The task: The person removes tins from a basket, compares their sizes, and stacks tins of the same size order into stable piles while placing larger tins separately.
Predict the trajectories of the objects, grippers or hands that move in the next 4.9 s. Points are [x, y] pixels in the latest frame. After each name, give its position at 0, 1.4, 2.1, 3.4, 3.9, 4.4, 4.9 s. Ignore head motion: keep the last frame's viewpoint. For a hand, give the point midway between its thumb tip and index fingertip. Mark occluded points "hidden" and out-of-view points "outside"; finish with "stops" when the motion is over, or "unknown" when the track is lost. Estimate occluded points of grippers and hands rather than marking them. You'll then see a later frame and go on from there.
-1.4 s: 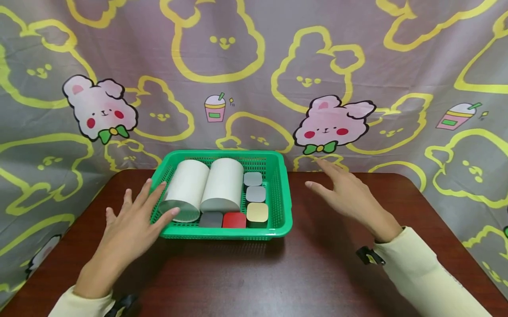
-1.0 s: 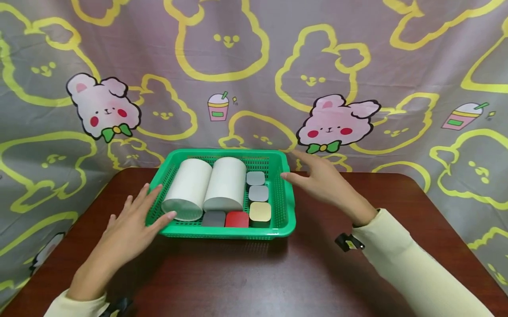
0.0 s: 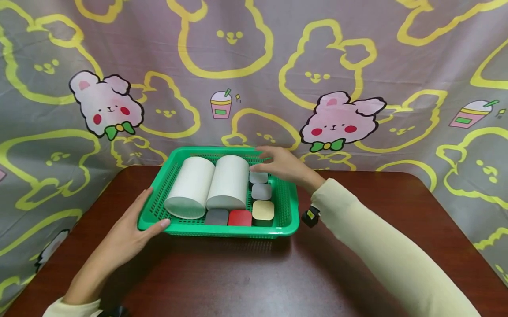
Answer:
silver square tin: [258, 178] [254, 176] [253, 176] [256, 170] [269, 164] [294, 168] [310, 169]
right hand: [252, 159] [248, 174] [251, 175] [257, 174] [267, 163] [290, 167] [306, 168]

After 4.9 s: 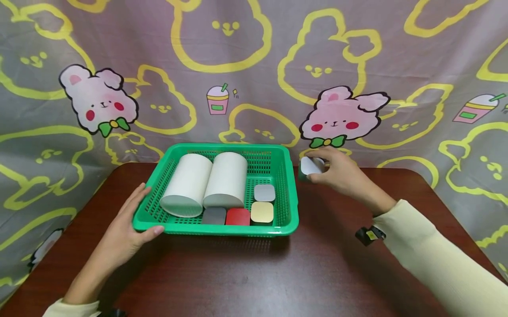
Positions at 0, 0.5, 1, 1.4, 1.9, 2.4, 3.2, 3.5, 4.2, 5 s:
right hand: [307, 166] [308, 167] [308, 170] [307, 172] [307, 172] [307, 172] [310, 164] [308, 158] [282, 159] [258, 175]

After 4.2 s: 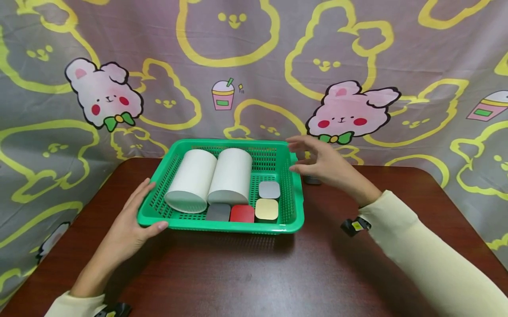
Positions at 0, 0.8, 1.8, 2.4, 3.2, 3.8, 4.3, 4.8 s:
silver square tin: [269, 190] [269, 190] [269, 190] [266, 191] [265, 192] [265, 189] [266, 183] [269, 179]
right hand: [288, 155] [263, 172] [261, 188] [262, 194] [261, 195] [261, 193] [264, 185] [267, 179]

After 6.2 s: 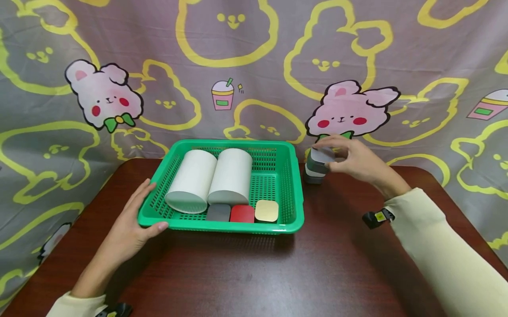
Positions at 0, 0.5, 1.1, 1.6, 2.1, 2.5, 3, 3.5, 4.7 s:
right hand: [321, 157] [321, 158] [317, 160] [317, 161] [317, 161] [317, 162] [317, 161] [320, 157] [291, 165]

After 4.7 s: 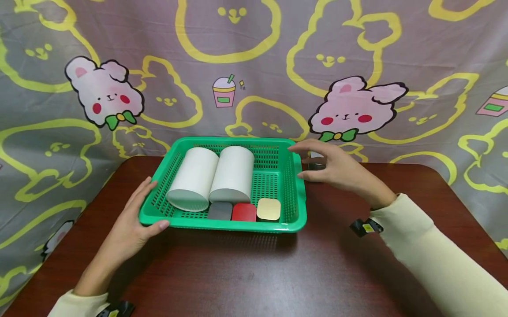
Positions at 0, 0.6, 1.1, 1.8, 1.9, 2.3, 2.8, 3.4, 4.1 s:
gold square tin: [268, 210] [268, 210] [268, 210] [268, 210] [268, 210] [264, 209] [263, 209] [263, 206] [263, 200]
right hand: [293, 164] [267, 185] [259, 192] [258, 201] [257, 201] [256, 203] [258, 206] [259, 203] [258, 200]

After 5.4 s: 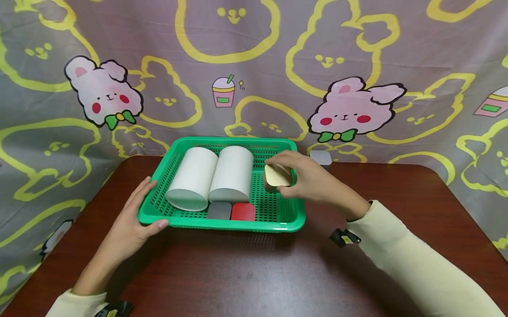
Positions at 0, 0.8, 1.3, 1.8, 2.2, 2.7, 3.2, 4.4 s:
gold square tin: [277, 177] [314, 153] [325, 147] stops
right hand: [272, 178] [309, 149] [323, 143] [322, 145] [321, 147] [320, 147] [319, 147] [316, 143]

